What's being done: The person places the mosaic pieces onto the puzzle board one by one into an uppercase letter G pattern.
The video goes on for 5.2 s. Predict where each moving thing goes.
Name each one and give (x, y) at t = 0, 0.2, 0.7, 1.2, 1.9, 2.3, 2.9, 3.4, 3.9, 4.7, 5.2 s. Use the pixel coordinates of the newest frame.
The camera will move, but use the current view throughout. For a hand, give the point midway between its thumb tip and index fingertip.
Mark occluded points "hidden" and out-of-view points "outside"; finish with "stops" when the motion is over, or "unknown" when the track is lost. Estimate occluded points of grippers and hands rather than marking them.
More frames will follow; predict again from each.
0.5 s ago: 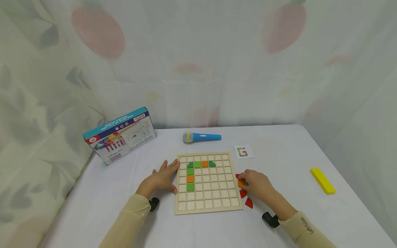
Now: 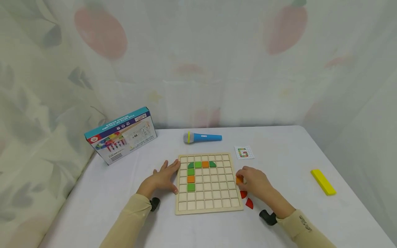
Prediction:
orange square tile: (239, 180) (228, 181) (218, 179) (246, 169) (250, 172) stops
red quarter-circle tile: (240, 177) (240, 177) (240, 177) (240, 177) (240, 177) (240, 177) (239, 175) (225, 177) (194, 193) (191, 194) (191, 195)
right hand: (233, 183) (222, 183) (213, 181) (240, 172) (245, 174) (238, 175) (234, 178) (218, 180) (189, 195) (186, 198) (200, 188)

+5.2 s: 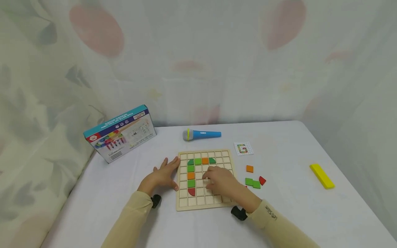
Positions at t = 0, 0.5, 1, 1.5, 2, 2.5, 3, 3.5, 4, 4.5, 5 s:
green square tile: (256, 185) (256, 183) (256, 181) (256, 180) (222, 178) (201, 189) stops
right hand: (200, 185) (233, 179) (248, 184) (246, 182) (215, 180) (193, 192) (191, 192) (191, 193) (199, 187) (242, 175) (244, 171)

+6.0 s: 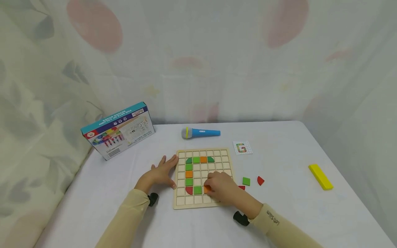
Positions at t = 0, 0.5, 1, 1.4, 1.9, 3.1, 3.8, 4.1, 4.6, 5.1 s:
red quarter-circle tile: (242, 187) (242, 187) (242, 187) (242, 187) (241, 188) (218, 186) (214, 187) stops
right hand: (202, 192) (199, 192) (220, 183) (242, 182) (237, 191) (213, 189) (209, 190) (215, 187) (239, 181) (240, 178)

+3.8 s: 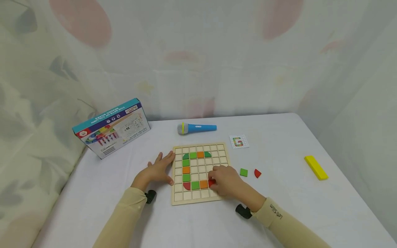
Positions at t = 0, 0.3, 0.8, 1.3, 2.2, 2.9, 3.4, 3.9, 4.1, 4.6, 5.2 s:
green square tile: (244, 172) (244, 172) (243, 172) (243, 170) (211, 174) stops
right hand: (206, 185) (212, 183) (236, 175) (238, 172) (206, 177) (207, 176) (234, 172) (252, 174) (252, 175) (250, 175) (248, 176)

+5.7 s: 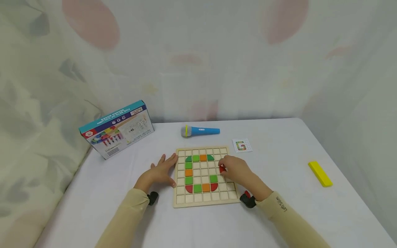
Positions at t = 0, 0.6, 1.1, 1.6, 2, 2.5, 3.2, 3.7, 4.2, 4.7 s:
red quarter-circle tile: (222, 169) (212, 170) (212, 171) (212, 171) (212, 171) (212, 171) (212, 171) (212, 171) (212, 171) hidden
red quarter-circle tile: (247, 194) (247, 194) (247, 194) (247, 194) (245, 194) (242, 184) (241, 184) (241, 185) (241, 180) (212, 170)
right hand: (217, 172) (205, 172) (212, 170) (242, 188) (241, 196) (240, 187) (237, 188) (238, 188) (237, 182) (212, 172)

